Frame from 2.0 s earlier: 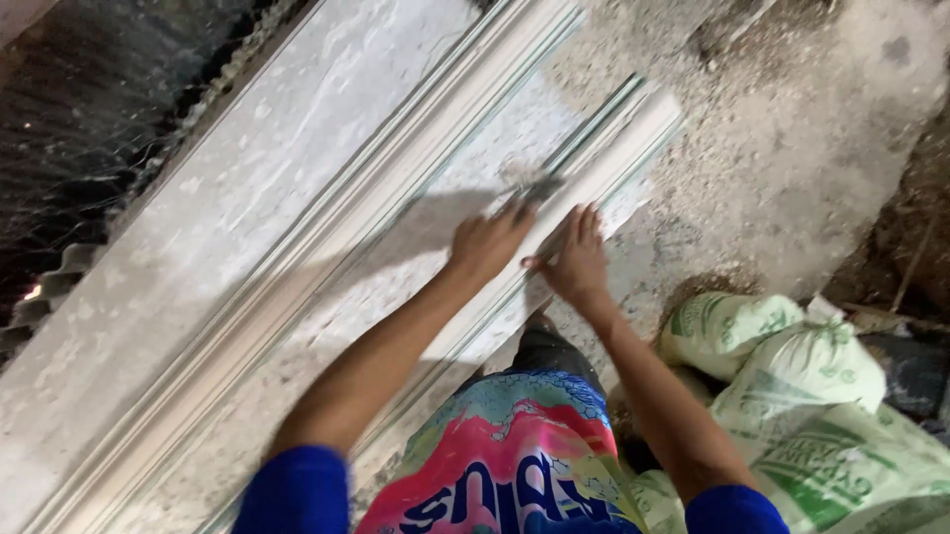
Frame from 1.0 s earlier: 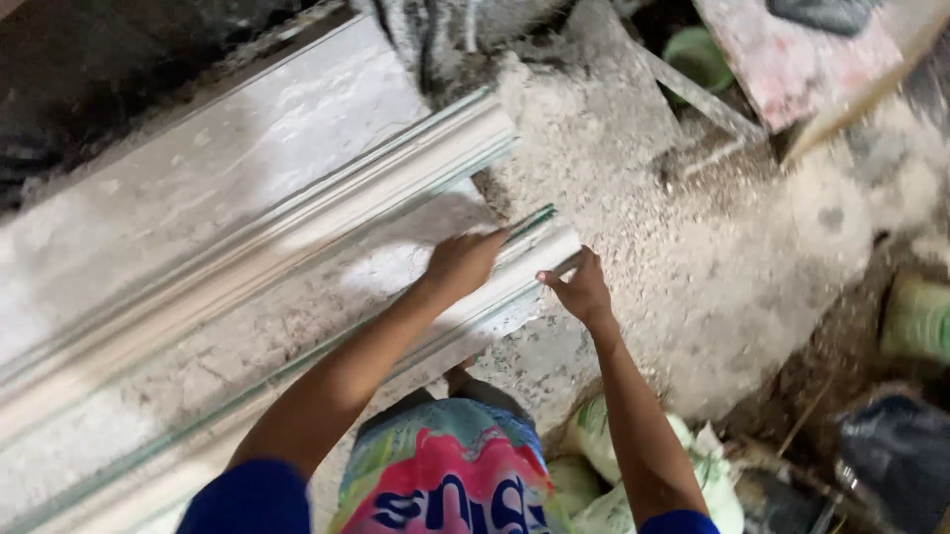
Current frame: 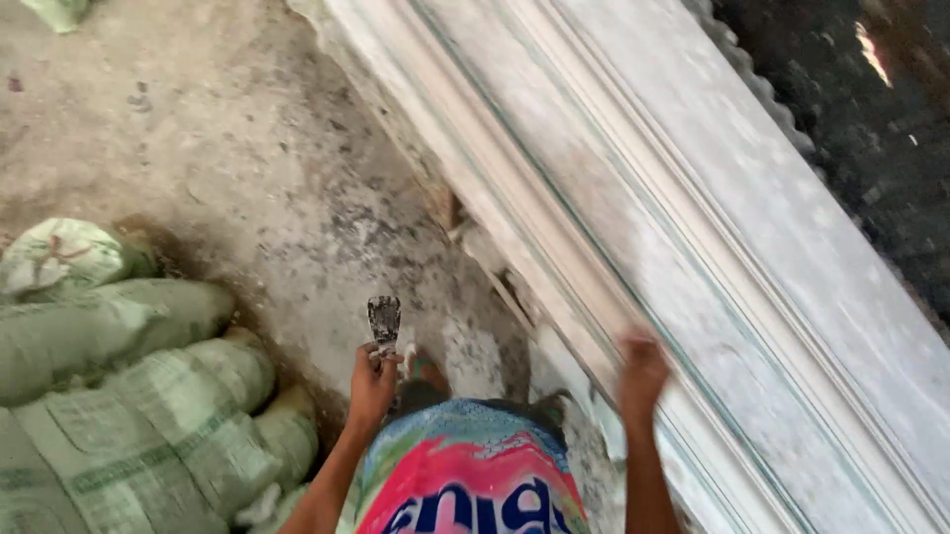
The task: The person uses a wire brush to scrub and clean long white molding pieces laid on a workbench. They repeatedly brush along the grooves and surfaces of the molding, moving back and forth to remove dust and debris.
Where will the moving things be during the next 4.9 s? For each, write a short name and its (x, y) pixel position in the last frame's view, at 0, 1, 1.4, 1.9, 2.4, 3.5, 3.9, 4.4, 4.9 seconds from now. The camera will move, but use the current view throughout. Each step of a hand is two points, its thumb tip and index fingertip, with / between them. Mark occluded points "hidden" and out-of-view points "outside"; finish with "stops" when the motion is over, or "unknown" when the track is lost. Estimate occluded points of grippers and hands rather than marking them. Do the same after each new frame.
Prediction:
metal scraper-like brush with a patterned handle: (383, 331) (182, 88) (166, 42) outside outside outside (174, 35) (228, 83) (179, 37)
left hand: (396, 366)/(389, 358) (149, 93)/(149, 65) (162, 50)/(170, 50) outside outside/(107, 14) outside (153, 21)/(166, 43) (208, 64)/(234, 79) (150, 19)/(179, 32)
right hand: (635, 365)/(634, 356) (186, 102)/(191, 86) (140, 31)/(161, 33) outside (68, 11)/(105, 8) (111, 299)/(131, 318) (119, 177)/(155, 193) outside/(12, 312) (53, 353)/(65, 355)

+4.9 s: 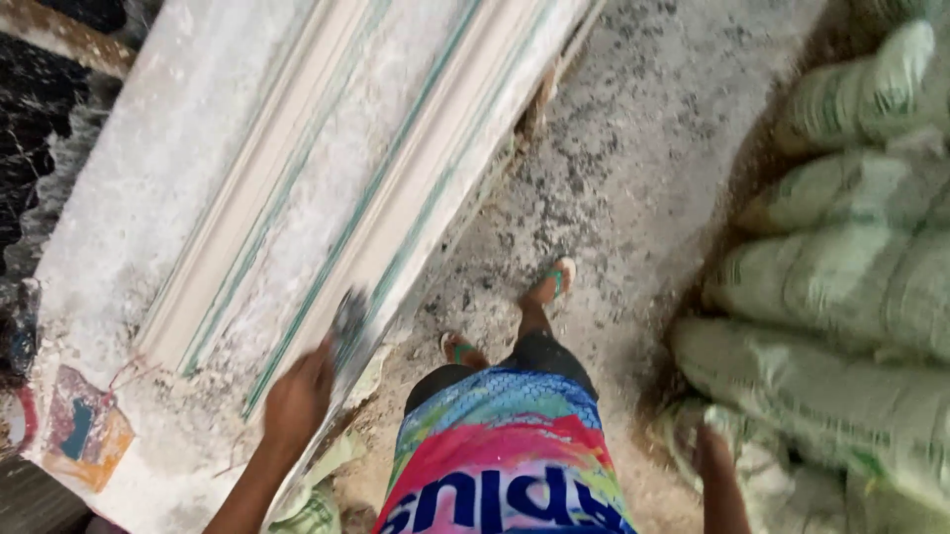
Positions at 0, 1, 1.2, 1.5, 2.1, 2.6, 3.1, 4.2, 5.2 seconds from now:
metal scraper-like brush with a patterned handle: (344, 328) (445, 167) (478, 97) outside outside outside outside outside outside
left hand: (333, 360)/(337, 332) (436, 205)/(432, 178) (469, 126)/(467, 108) outside outside outside outside outside outside
right hand: (697, 410)/(692, 406) (624, 47)/(607, 49) outside outside outside outside outside outside outside

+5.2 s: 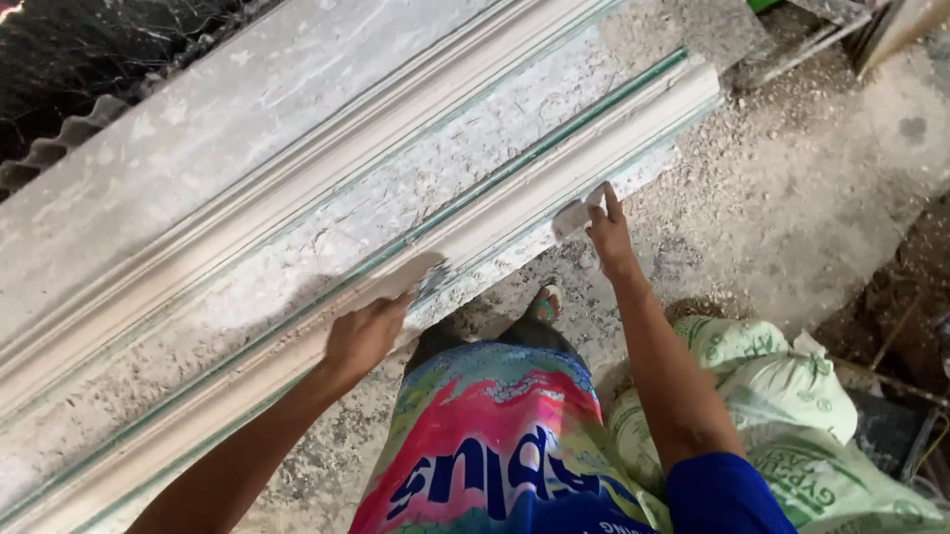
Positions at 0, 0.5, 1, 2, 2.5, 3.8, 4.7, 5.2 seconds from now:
metal scraper-like brush with a patterned handle: (425, 286) (420, 280) (427, 281) (449, 262) (454, 260) (467, 255) (526, 215) (666, 124)
left hand: (397, 319)/(407, 299) (391, 316)/(403, 297) (396, 303)/(411, 287) (415, 298)/(426, 280) (423, 288)/(432, 272) (441, 281)/(450, 267) (505, 250)/(506, 242) (654, 134)/(648, 127)
right hand: (588, 202)/(602, 180) (583, 199)/(625, 194) (580, 200)/(626, 202) (580, 201)/(624, 203) (582, 197)/(629, 198) (586, 197)/(626, 199) (687, 189)/(687, 190) (687, 135)/(665, 125)

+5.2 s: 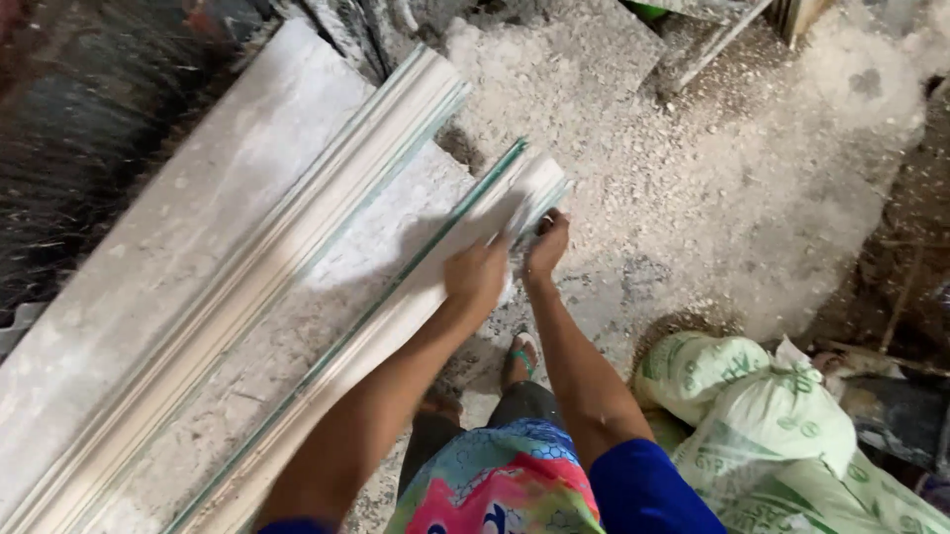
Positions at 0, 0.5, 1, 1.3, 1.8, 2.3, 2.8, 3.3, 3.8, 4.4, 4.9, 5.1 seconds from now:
metal scraper-like brush with a patterned handle: (515, 225) (550, 188) (550, 194) (566, 177) (313, 445) outside outside outside outside outside outside outside
left hand: (502, 241)/(502, 228) (531, 218)/(536, 205) (539, 218)/(550, 216) (561, 208)/(562, 203) (338, 471)/(336, 465) outside outside outside outside outside outside outside
right hand: (559, 212)/(539, 203) (568, 211)/(541, 204) (554, 219)/(537, 220) (552, 211)/(554, 210) (526, 223)/(521, 224) (367, 508)/(385, 502) outside outside outside outside outside outside

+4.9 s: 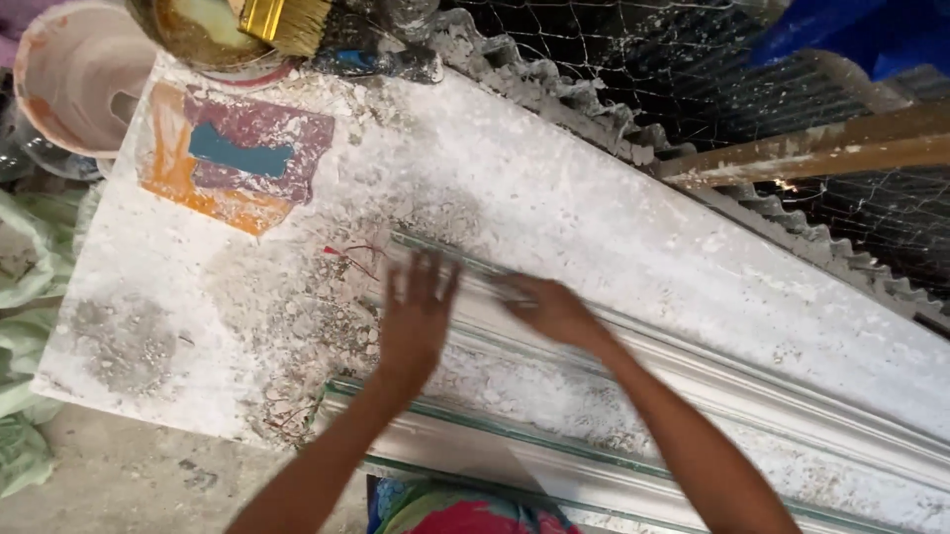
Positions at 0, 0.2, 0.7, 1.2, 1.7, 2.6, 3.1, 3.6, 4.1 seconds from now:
metal scraper-like brush with a patterned handle: (497, 285) (482, 261) (460, 279) (598, 317) (482, 294) (715, 353) (644, 356) (794, 404) (828, 402)
left hand: (439, 302)/(452, 271) (466, 335)/(457, 299) (446, 302)/(449, 278) (567, 324)/(592, 315) (443, 293)/(482, 304) (695, 354)/(708, 344) (615, 366)/(641, 365) (780, 405)/(790, 404) (816, 403)/(825, 393)
right hand: (500, 299)/(494, 275) (493, 283)/(500, 267) (531, 365)/(534, 330) (685, 420)/(715, 414) (694, 422)/(726, 419) (680, 417)/(713, 412) (818, 488)/(847, 479) (828, 506)/(842, 487) (832, 508)/(846, 492)

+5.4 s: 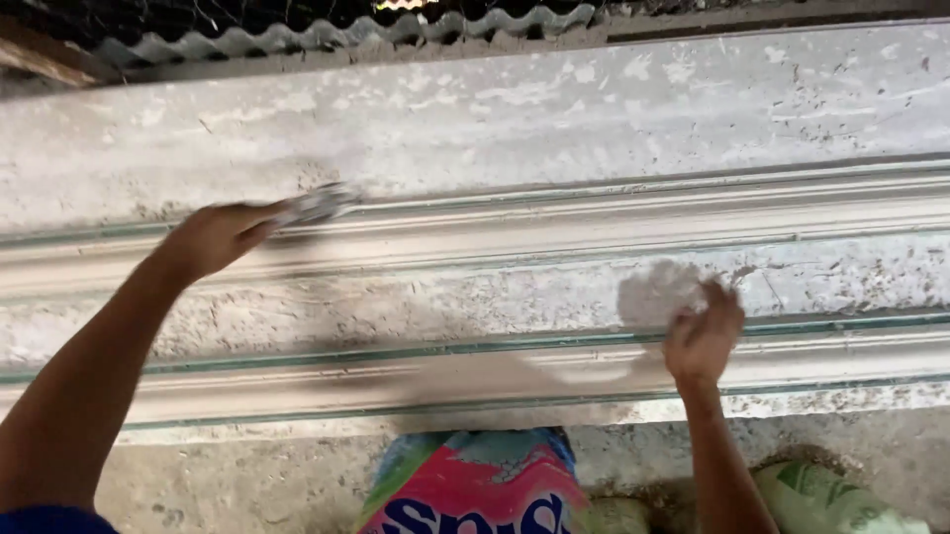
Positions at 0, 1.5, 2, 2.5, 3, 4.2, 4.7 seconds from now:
metal scraper-like brush with a patterned handle: (307, 209) (616, 197) (876, 166) (644, 178) (922, 165) outside outside
left hand: (280, 226)/(297, 200) (576, 210)/(623, 202) (834, 192)/(853, 180) (634, 191)/(641, 168) (877, 191)/(923, 177) outside outside
right hand: (675, 308)/(685, 282) (696, 316)/(699, 299) (698, 339)/(705, 309) outside outside outside outside

